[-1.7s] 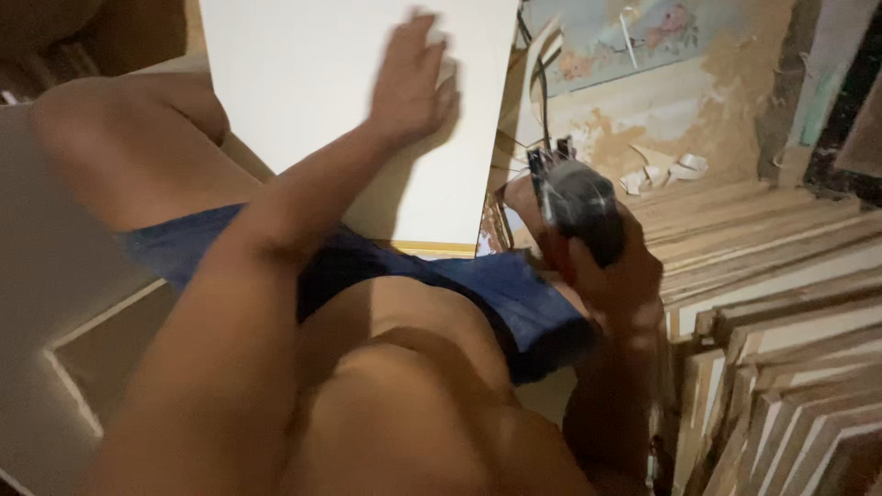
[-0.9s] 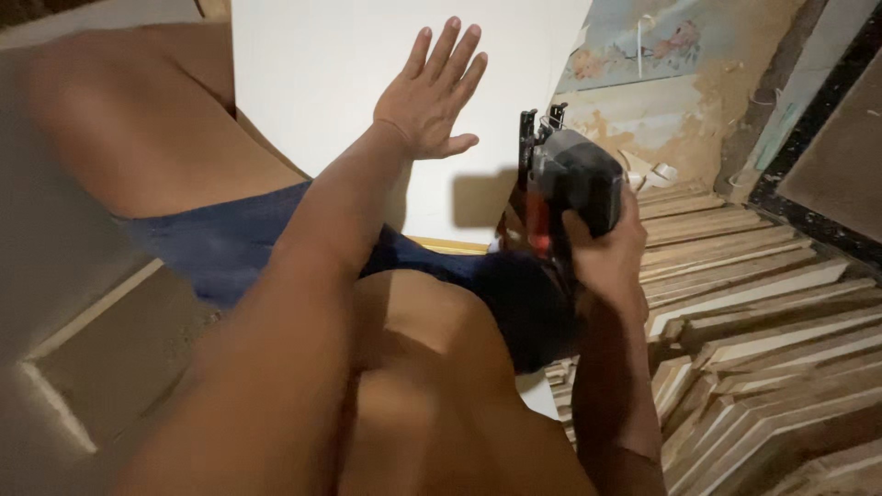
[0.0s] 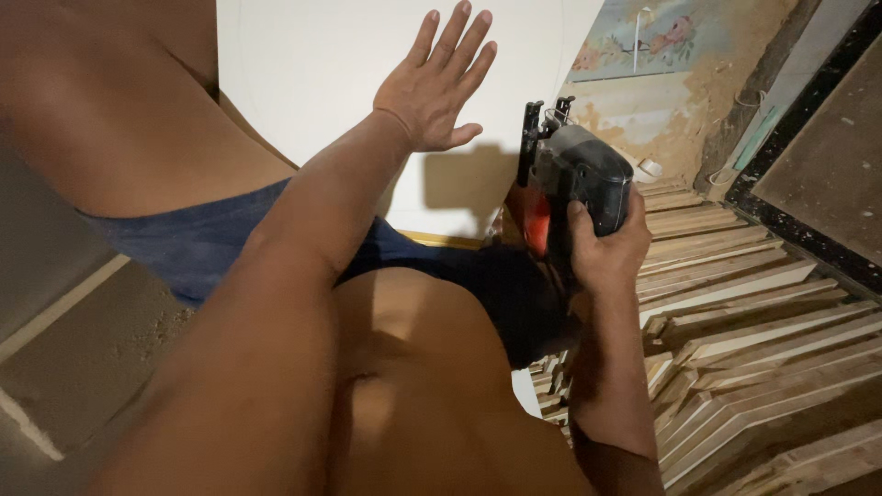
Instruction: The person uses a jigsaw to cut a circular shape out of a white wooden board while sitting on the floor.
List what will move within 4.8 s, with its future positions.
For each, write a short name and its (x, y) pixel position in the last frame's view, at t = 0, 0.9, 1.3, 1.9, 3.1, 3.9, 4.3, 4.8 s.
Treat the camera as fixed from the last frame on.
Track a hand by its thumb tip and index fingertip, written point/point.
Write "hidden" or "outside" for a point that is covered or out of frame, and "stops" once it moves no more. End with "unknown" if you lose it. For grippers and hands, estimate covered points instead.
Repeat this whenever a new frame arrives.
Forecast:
black and red jigsaw: (576, 182) (576, 175) (577, 169) (576, 159) (588, 141) (598, 121) (602, 115) (605, 101)
white wooden board: (397, 103) (398, 103) (399, 103) (400, 92) (406, 85) (407, 84) (408, 82) (405, 75)
right hand: (580, 205)/(617, 180) (580, 197)/(614, 175) (583, 191)/(615, 169) (582, 185)/(610, 169) (599, 163)/(633, 146) (610, 144)/(642, 125) (615, 134)/(651, 115) (619, 118)/(654, 95)

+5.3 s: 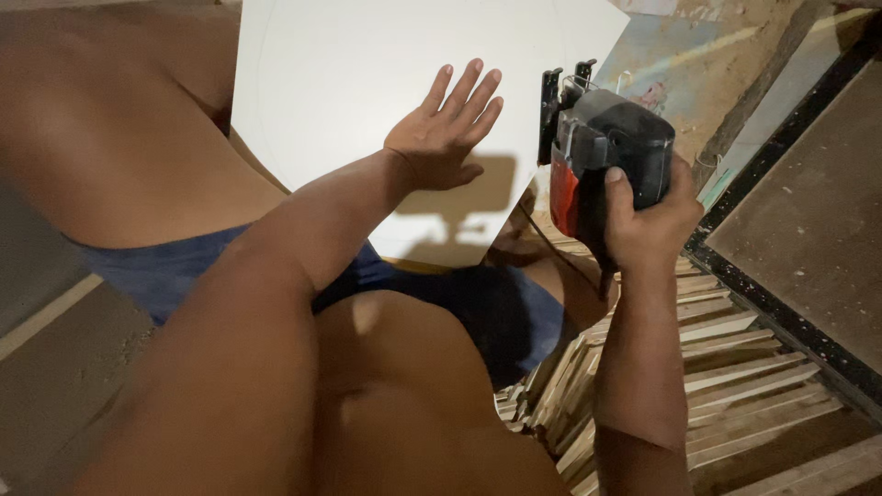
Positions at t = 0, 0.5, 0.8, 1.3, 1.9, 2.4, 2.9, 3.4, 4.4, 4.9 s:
black and red jigsaw: (606, 154) (610, 140) (611, 133) (615, 121) (616, 104) (620, 93) (620, 78) (620, 67) (616, 42) (616, 30)
white wooden board: (413, 110) (413, 101) (415, 95) (416, 92) (413, 89) (413, 86) (414, 81) stops
right hand: (620, 173)/(651, 150) (627, 158)/(660, 136) (627, 153)/(660, 126) (631, 140)/(669, 114) (633, 124)/(667, 96) (635, 111)/(673, 80) (638, 97)/(680, 63) (635, 86)/(677, 43) (635, 61)/(679, 6) (636, 50)/outside

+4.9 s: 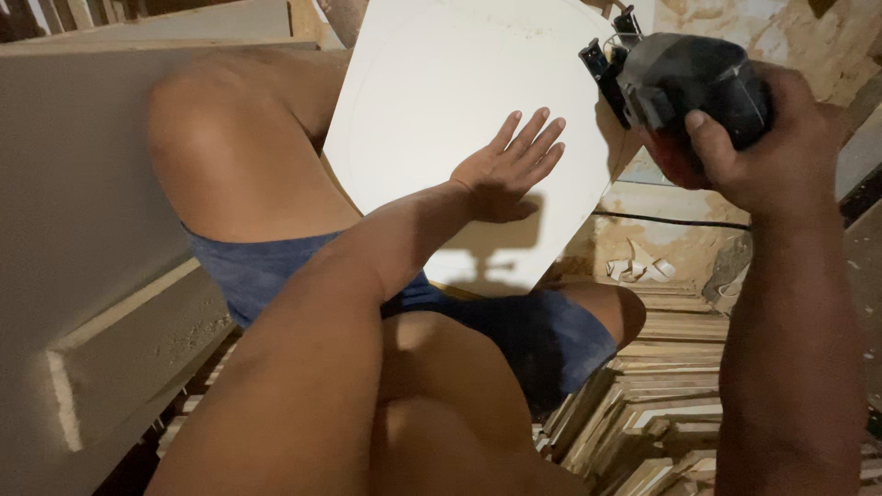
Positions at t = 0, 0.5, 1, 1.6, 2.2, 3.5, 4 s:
black and red jigsaw: (681, 98) (679, 87) (676, 75) (675, 63) (667, 56) (656, 42) (633, 60)
white wooden board: (482, 124) (481, 126) (478, 127) (471, 129) (468, 131) (471, 130) (455, 131)
right hand: (699, 116)/(743, 73) (700, 108)/(746, 62) (696, 97)/(746, 43) (702, 84)/(739, 31) (696, 80)/(737, 19) (678, 61)/outside (648, 61)/(690, 13)

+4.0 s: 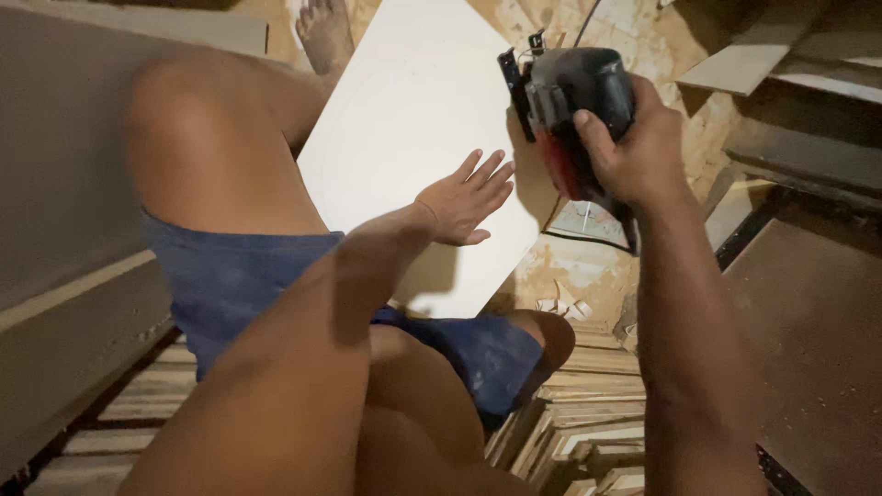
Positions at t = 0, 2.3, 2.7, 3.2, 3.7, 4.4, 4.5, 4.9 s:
black and red jigsaw: (572, 113) (544, 360) (596, 403) (511, 346) (512, 339) (512, 331) stops
white wooden board: (420, 154) hidden (430, 218) (426, 230) (413, 239) (412, 233) (414, 233) (418, 227)
right hand: (583, 114)/(612, 84) (547, 378)/(572, 370) (596, 421)/(629, 416) (516, 359)/(543, 345) (520, 356)/(543, 345) (518, 352)/(548, 345) stops

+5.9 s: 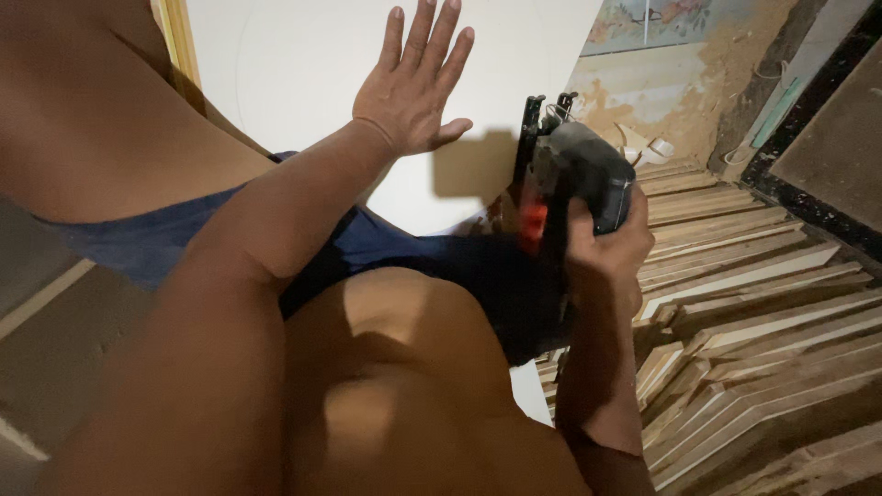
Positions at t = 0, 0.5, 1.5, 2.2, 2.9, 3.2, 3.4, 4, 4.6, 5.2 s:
black and red jigsaw: (573, 174) (579, 158) (587, 137) (591, 117) (596, 97) (596, 92) (597, 84) (598, 65) (593, 41) (589, 21)
white wooden board: (386, 99) (385, 97) (385, 87) (380, 90) (382, 77) (379, 76) (378, 73) (378, 71) (372, 73) (366, 73)
right hand: (581, 203)/(617, 179) (590, 189)/(631, 162) (601, 163)/(646, 131) (607, 145)/(652, 106) (611, 127)/(658, 84) (609, 121)/(654, 77) (610, 114)/(654, 66) (615, 90)/(657, 35) (613, 67)/(659, 8) (613, 50)/outside

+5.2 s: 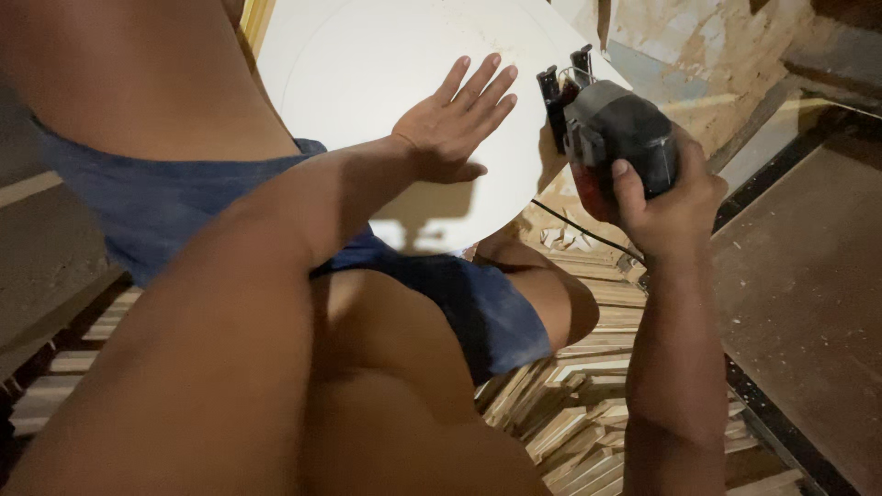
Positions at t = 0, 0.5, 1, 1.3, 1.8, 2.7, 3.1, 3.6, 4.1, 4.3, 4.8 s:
black and red jigsaw: (612, 138) (615, 125) (614, 113) (616, 109) (613, 102) (608, 85) (606, 78) (602, 72) (591, 64) (588, 59) (583, 62)
white wooden board: (422, 105) (420, 105) (417, 107) (417, 109) (417, 107) (417, 109) (418, 109) (419, 109) (418, 104) (417, 102) (400, 78)
left hand: (479, 175)/(514, 97) (479, 176)/(514, 97) (479, 175)/(514, 98) (481, 175)/(515, 98) (481, 177)/(514, 99) (480, 175)/(516, 98) (480, 175)/(516, 98) (480, 176)/(517, 100) (480, 179)/(511, 105) (476, 182)/(510, 122) (462, 210)/(486, 162)
right hand: (625, 165)/(666, 129) (627, 153)/(663, 116) (628, 145)/(669, 100) (628, 138)/(667, 92) (625, 131)/(661, 83) (625, 117)/(656, 58) (623, 112)/(650, 51) (614, 106)/(644, 42) (603, 101)/(635, 38) (598, 100)/(632, 36) (583, 95)/(628, 34)

